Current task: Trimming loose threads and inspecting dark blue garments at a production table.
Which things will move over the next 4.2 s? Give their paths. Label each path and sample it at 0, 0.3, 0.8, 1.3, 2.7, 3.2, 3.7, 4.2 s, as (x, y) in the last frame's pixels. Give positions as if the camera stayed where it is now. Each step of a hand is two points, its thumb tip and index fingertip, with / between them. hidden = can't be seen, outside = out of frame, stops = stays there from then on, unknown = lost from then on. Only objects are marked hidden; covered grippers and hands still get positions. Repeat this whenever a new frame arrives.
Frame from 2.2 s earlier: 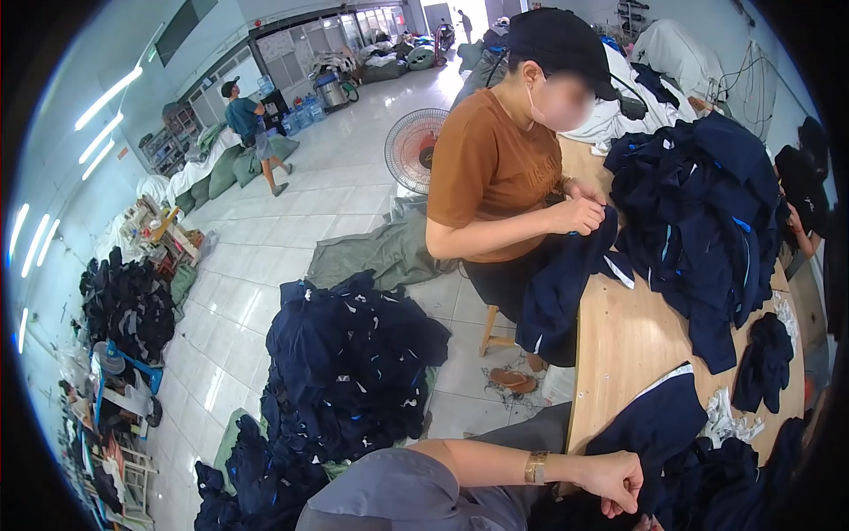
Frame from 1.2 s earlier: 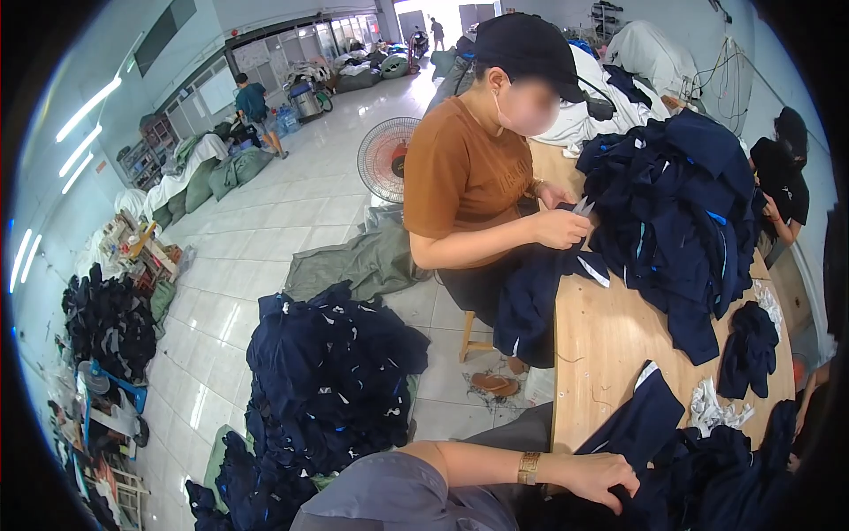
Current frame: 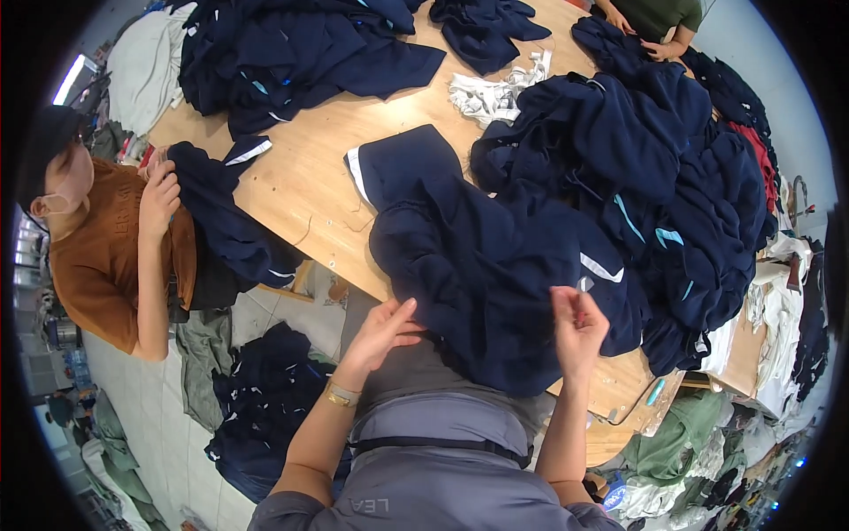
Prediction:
navy shirt with white trim: (484, 265) (493, 266) (486, 252) (456, 237) (477, 246) (521, 254) (517, 252) (514, 251)
red thread snips: (581, 292) (490, 315) (522, 301) (529, 251) (591, 283) (539, 305) (539, 320) (493, 346)
left hand: (413, 301)/(420, 309) (436, 305)/(439, 318) (488, 282)/(507, 290) (509, 243)/(532, 244) (492, 227)/(509, 255) (467, 259)/(496, 270) (463, 256)/(479, 284) (458, 249)/(458, 273)
right hand: (559, 293)/(555, 292) (484, 315)/(483, 298) (513, 289)/(510, 281) (536, 245)/(536, 241) (580, 282)/(580, 267) (513, 288)/(530, 267) (518, 297)/(525, 287) (472, 334)/(477, 317)

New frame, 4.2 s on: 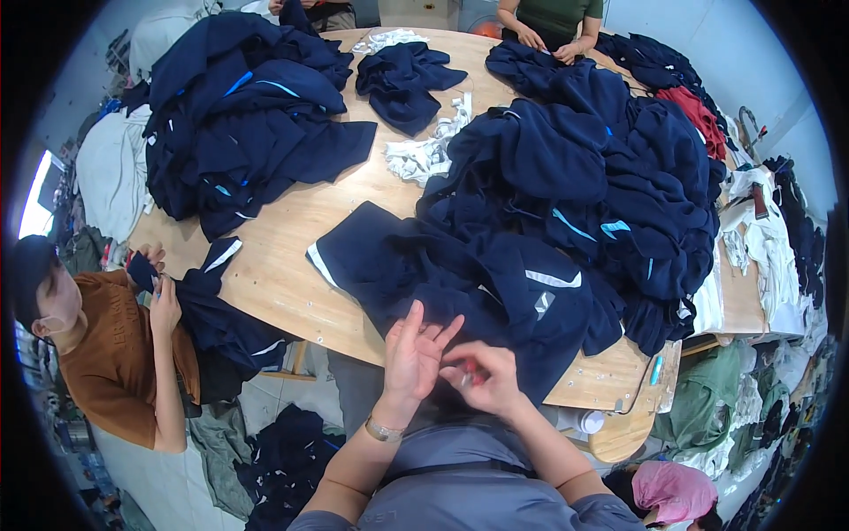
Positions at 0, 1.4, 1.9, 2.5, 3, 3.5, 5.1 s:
red thread snips: (468, 376) (471, 321) (473, 321) (470, 337) (519, 333) (521, 333) (480, 333)
left hand: (415, 302)/(420, 322) (423, 310)/(445, 314) (423, 313)/(451, 319) (431, 316)/(434, 326) (420, 328)/(431, 343) (418, 311)/(427, 307) (399, 318)/(400, 285)
right hand: (448, 370)/(447, 355) (460, 331)/(485, 323) (463, 329)/(489, 326) (466, 328)/(462, 316) (490, 338)/(498, 338) (495, 342)/(504, 338) (443, 330)/(449, 314)

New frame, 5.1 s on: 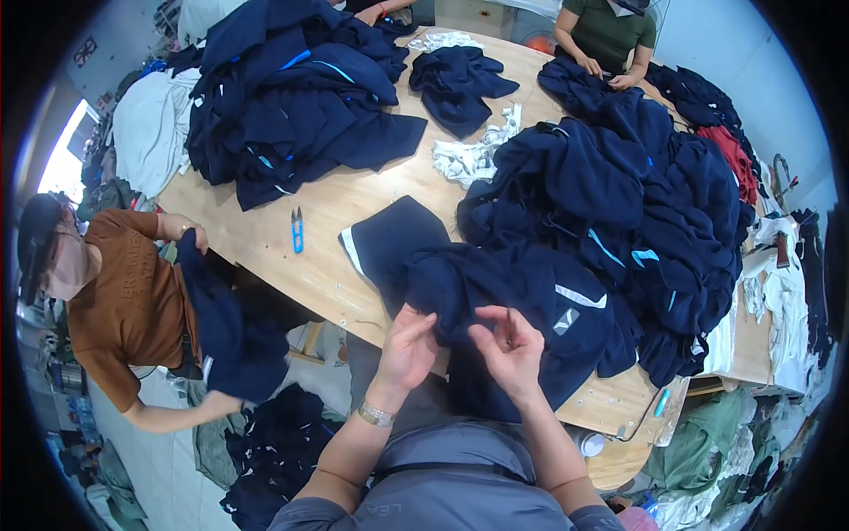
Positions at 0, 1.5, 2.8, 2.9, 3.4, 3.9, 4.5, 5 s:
red thread snips: (508, 337) (503, 309) (467, 323) (465, 325) (472, 317) (461, 327) (513, 293) (510, 313)
left hand: (432, 312)/(437, 280) (450, 323)/(450, 309) (457, 336)/(452, 321) (458, 337)/(453, 322) (449, 334)/(448, 320) (449, 337)/(447, 322) (473, 365)/(466, 343) (448, 325)/(457, 329)
right hand: (472, 330)/(481, 314) (465, 320)/(469, 294) (460, 338)/(487, 328) (459, 339)/(486, 329) (470, 323)/(484, 318) (458, 339)/(479, 331) (498, 300)/(512, 309) (478, 330)/(506, 330)

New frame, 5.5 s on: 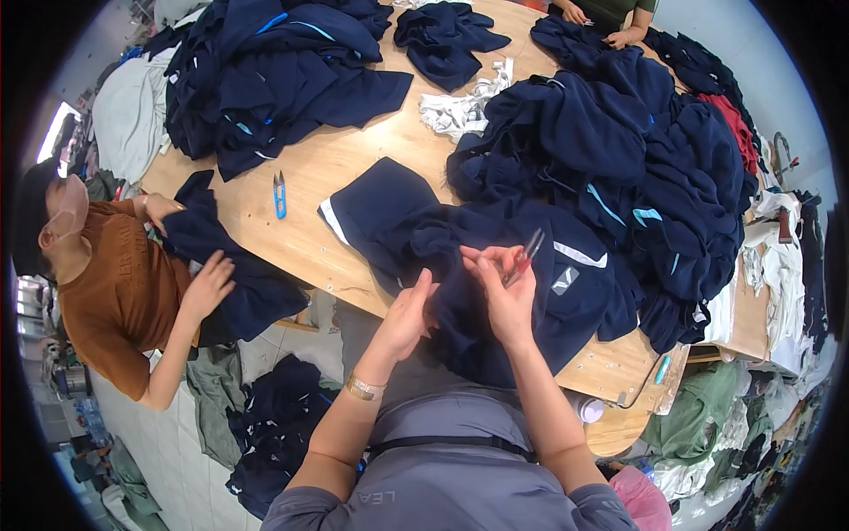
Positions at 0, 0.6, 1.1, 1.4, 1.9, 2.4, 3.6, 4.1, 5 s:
red thread snips: (524, 259) (525, 277) (491, 329) (529, 342) (521, 376) (510, 328) (571, 309) (520, 302) (521, 308)
left hand: (427, 275)/(452, 292) (457, 266)/(470, 253) (454, 270)/(438, 260) (418, 274)/(441, 287) (401, 254)/(390, 240) (374, 229)/(360, 218) (415, 245)/(451, 244) (430, 271)/(481, 268) (450, 274)/(463, 283)
right hand: (482, 257)/(500, 266) (483, 283)/(506, 285) (451, 319)/(486, 318) (494, 337)/(521, 332) (483, 371)/(516, 365) (496, 321)/(515, 317) (533, 305)/(549, 308) (479, 299)/(508, 295) (484, 304)/(510, 300)

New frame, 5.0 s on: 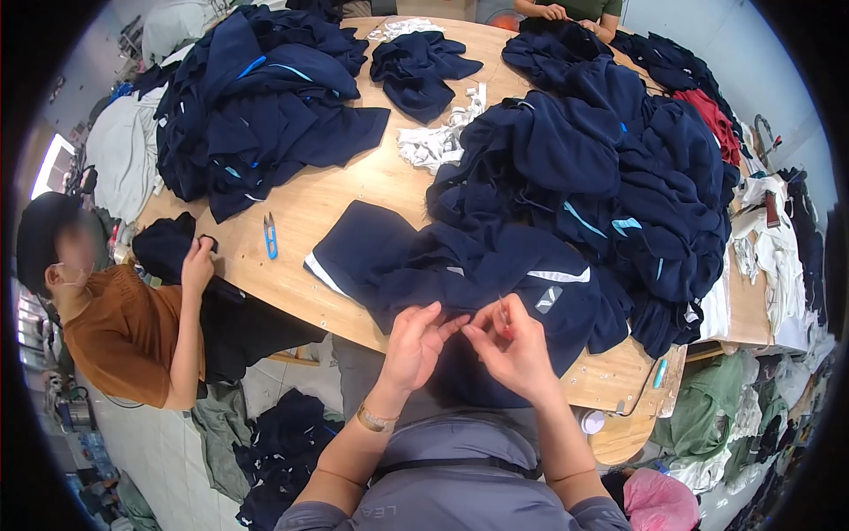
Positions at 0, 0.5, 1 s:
red thread snips: (504, 332) (505, 321) (475, 333)
left hand: (434, 305)/(447, 313) (456, 337)/(458, 305) (459, 343)/(460, 307)
right hand: (468, 331)/(493, 326) (490, 328)/(515, 322) (477, 343)/(499, 335)

